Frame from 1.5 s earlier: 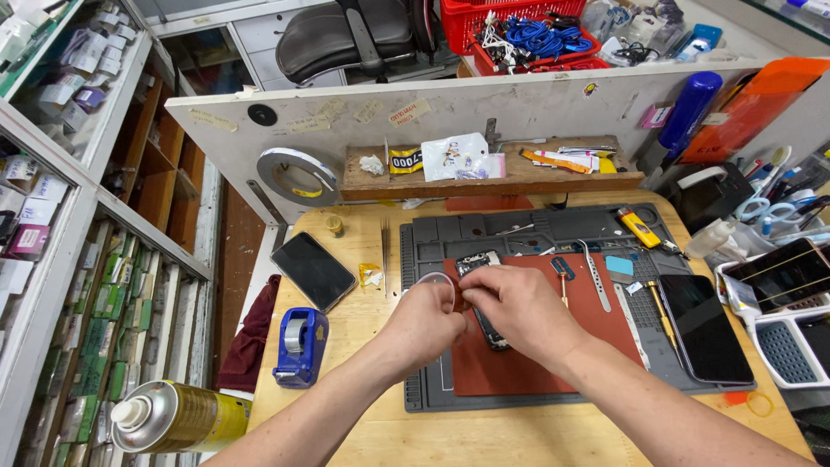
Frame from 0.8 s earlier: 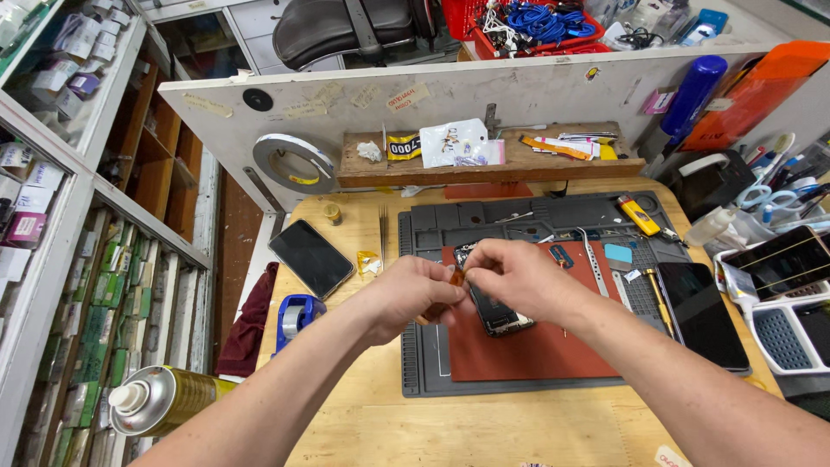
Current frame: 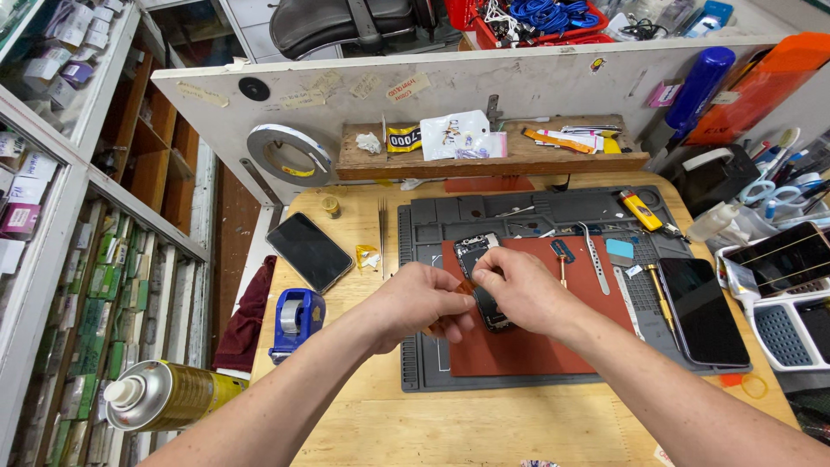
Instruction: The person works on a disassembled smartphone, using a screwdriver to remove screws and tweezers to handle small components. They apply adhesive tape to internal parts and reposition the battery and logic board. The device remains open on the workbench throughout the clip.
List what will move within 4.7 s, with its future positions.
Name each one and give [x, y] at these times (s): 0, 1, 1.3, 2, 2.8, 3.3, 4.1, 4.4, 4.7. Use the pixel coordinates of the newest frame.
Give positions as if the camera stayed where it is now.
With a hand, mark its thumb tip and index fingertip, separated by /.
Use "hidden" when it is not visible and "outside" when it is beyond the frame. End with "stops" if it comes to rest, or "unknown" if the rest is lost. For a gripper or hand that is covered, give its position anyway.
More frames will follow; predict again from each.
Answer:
roll of amber tape: [447, 311] [461, 251] [477, 246] [463, 244] [460, 246] [455, 246] [452, 245] [457, 243] [467, 256]
left hand: [468, 300]/[467, 311] [466, 277]/[474, 264] [483, 276]/[489, 263] [486, 281]/[493, 263] [483, 281]/[484, 265] [482, 280]/[470, 277] [473, 283]/[469, 273] [478, 280]/[472, 273] [479, 262]/[471, 267]
right hand: [475, 273]/[479, 277] [521, 243]/[526, 245] [549, 238]/[550, 228] [547, 228]/[544, 220] [492, 241]/[483, 225] [484, 249]/[476, 240] [483, 244]/[474, 234] [488, 236]/[490, 235] [498, 232]/[504, 232]

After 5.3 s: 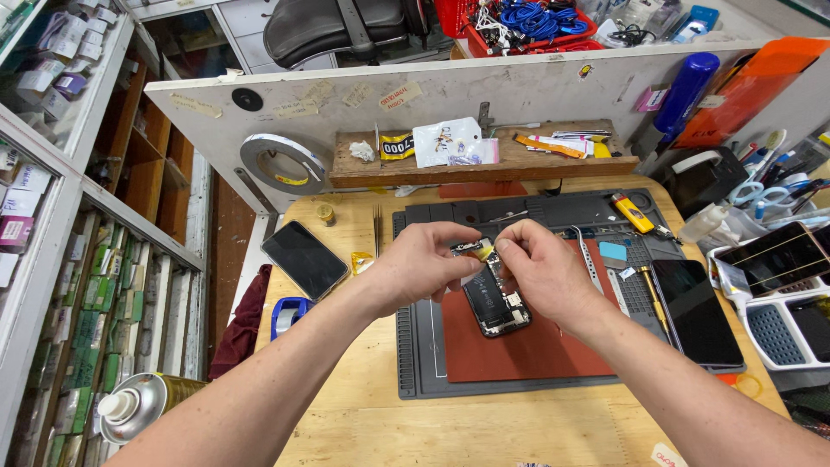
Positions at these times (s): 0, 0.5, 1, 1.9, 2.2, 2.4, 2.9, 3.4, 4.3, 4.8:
roll of amber tape: [444, 279] [447, 286] [446, 290] [414, 281] [411, 273] stops
small dark razor blade: [557, 256] [557, 256] [557, 256] [557, 256] [557, 256] [557, 256] [557, 256] [557, 256] [557, 256] [546, 238]
left hand: [478, 268]/[480, 250] [472, 253]/[476, 258] [465, 255]/[470, 262] [440, 257]/[427, 268] [440, 253]/[430, 260] [445, 255]/[430, 261] [447, 255]/[435, 257] [446, 251]/[435, 256] stops
right hand: [498, 241]/[494, 250] [500, 246]/[490, 225] [481, 261]/[475, 253] [483, 233]/[486, 240] [488, 235]/[493, 241] [489, 235]/[492, 238] [484, 236]/[493, 234] [453, 246]/[490, 227] [546, 229]/[550, 223] [548, 249]/[562, 241]

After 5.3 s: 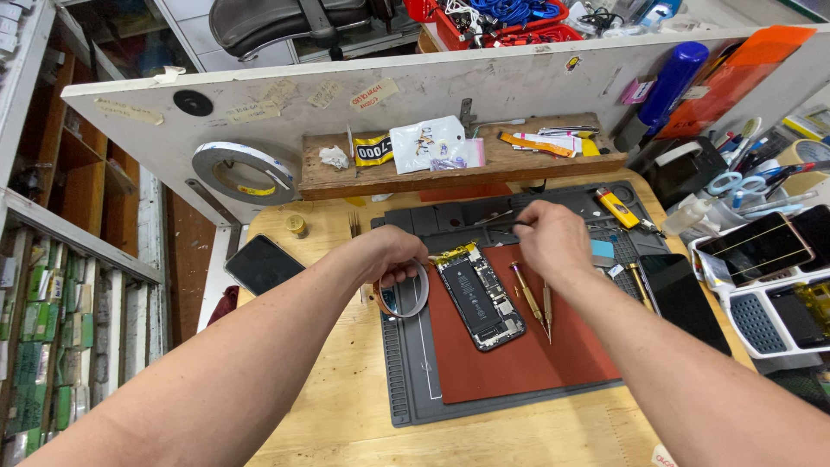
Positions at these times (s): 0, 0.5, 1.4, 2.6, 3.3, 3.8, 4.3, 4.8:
roll of amber tape: [402, 291] [398, 292] [389, 315] [239, 183] [246, 184] stops
opened smartphone with exposed battery: [480, 298] [480, 298] [480, 298] [480, 298] [479, 305] [487, 300] [498, 302] [496, 306]
small dark razor blade: [521, 224] [432, 255] [452, 243] [538, 266] hidden hidden hidden hidden
left hand: [425, 256]/[417, 268] [425, 261]/[414, 267] [418, 281]/[417, 286] [209, 164]/[209, 187] [441, 283]/[444, 291] [450, 279]/[462, 287] [454, 254]/[466, 258] [443, 216]/[454, 229]
right hand: [518, 229]/[523, 222] [433, 262]/[440, 264] [448, 252]/[454, 259] [543, 261]/[559, 249] [500, 273]/[497, 262] [493, 280]/[499, 265] [515, 244]/[490, 247] [510, 246]/[481, 255]

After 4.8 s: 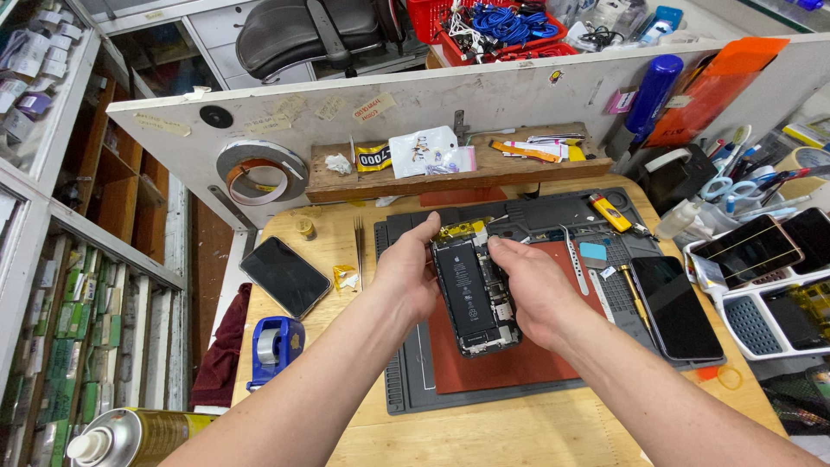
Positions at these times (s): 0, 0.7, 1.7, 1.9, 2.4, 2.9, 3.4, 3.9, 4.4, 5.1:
opened smartphone with exposed battery: [476, 291] [481, 284] [467, 293] [460, 298] [463, 299] [471, 299] [463, 300] [469, 286] [472, 290] [462, 280]
left hand: [435, 214]/[446, 227] [415, 213]/[449, 227] [427, 222]/[448, 237] [430, 223]/[452, 239] [431, 226]/[448, 240] [442, 227]/[456, 239] [430, 229]/[446, 241] [454, 249]/[465, 252] [463, 260]/[467, 254] [449, 250]/[454, 247]
right hand: [495, 241]/[470, 249] [501, 235]/[478, 243] [485, 215]/[484, 232] [487, 228]/[477, 236] [487, 224]/[477, 238] [488, 219]/[475, 239] [483, 223]/[467, 240] [492, 223]/[477, 234] [485, 216]/[481, 227] [481, 236]/[471, 241]

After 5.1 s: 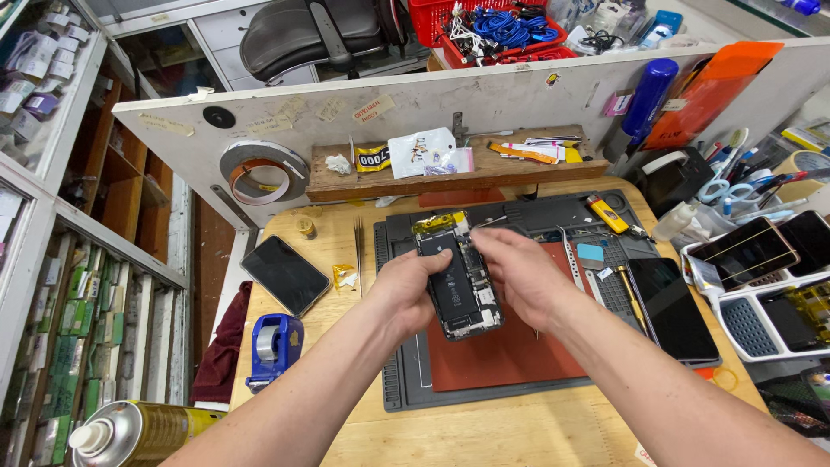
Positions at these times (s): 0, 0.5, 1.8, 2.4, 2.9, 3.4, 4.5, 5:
left hand: [447, 249]/[452, 245] [448, 252]/[450, 249] [462, 259]/[453, 261] [461, 258]/[452, 255] [458, 253]/[455, 251] [439, 244]/[440, 247] [456, 274]/[462, 266] [458, 276]/[454, 261]
right hand: [479, 235]/[469, 239] [469, 264]/[460, 256] [470, 255]/[466, 258] [474, 246]/[466, 244] [470, 249]/[461, 253] [465, 254]/[458, 252] [482, 257]/[471, 255] [488, 269]/[478, 265]

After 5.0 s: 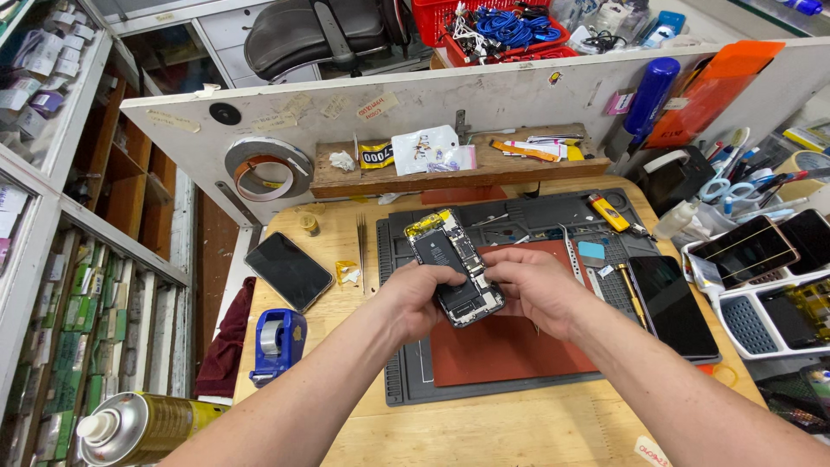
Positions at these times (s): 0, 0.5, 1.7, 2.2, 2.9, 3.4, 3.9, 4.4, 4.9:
right hand: [488, 268]/[478, 264] [479, 268]/[476, 268] [473, 272]/[471, 271] [486, 266]/[485, 242] [475, 269]/[470, 257] [469, 276]/[464, 265] [472, 278]/[468, 270] [496, 263]/[494, 240] [482, 265]/[474, 250]

